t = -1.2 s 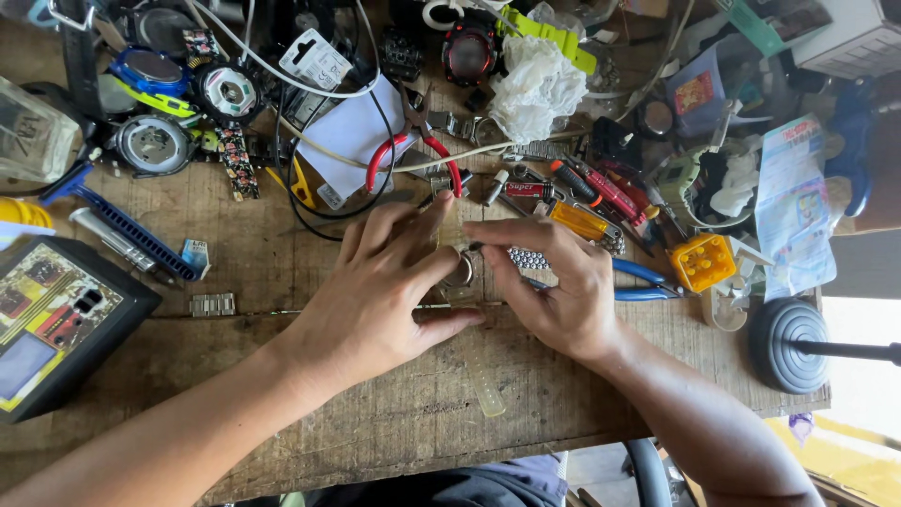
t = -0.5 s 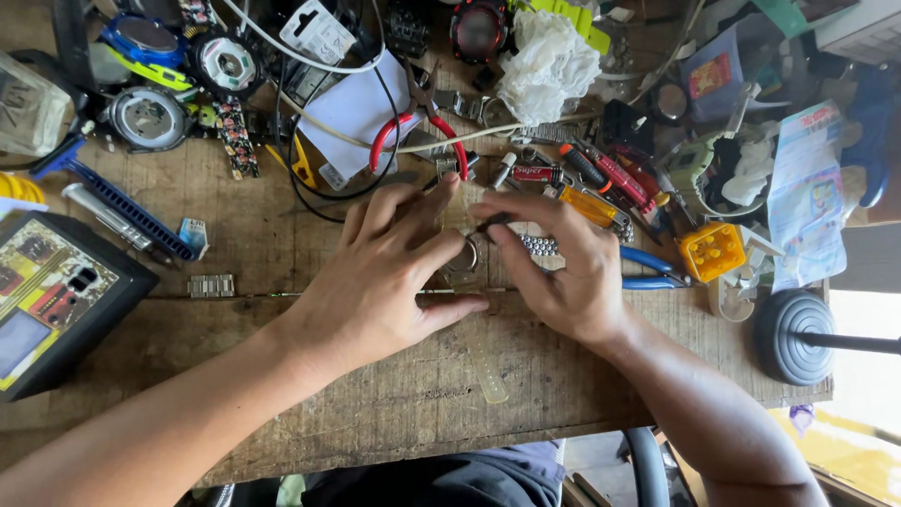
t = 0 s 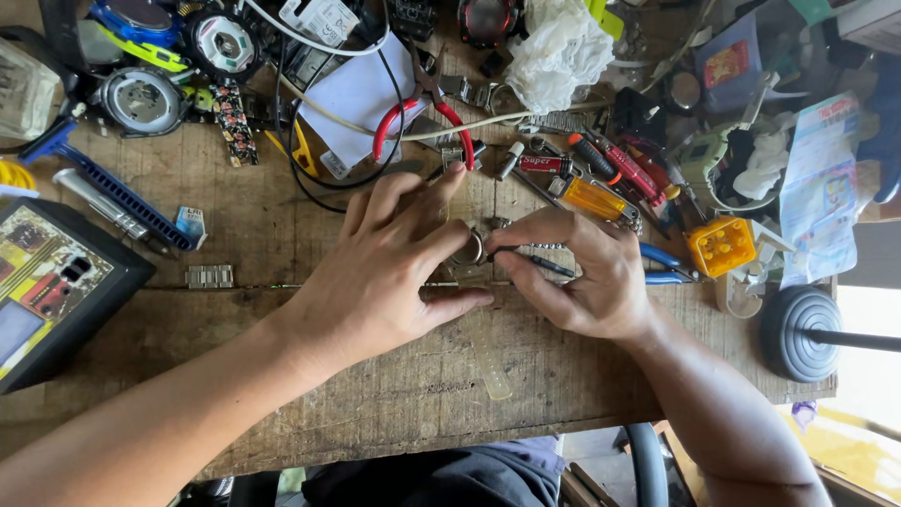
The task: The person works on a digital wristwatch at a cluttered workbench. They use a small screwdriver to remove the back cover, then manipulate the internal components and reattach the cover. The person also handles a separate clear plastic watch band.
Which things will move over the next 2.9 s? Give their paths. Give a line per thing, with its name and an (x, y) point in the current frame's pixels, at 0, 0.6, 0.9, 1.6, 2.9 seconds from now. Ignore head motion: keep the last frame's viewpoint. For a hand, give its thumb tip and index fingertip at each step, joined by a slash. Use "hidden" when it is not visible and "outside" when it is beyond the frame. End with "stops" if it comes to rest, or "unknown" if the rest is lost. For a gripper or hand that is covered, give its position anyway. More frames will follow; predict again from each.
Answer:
small thin dark screwdriver: (532, 259) (540, 263) (543, 266) (533, 282) (541, 264)
right hand: (507, 255)/(505, 233) (501, 266)/(505, 239) (498, 272)/(505, 251) (508, 278)/(482, 257) (499, 285)/(500, 252)

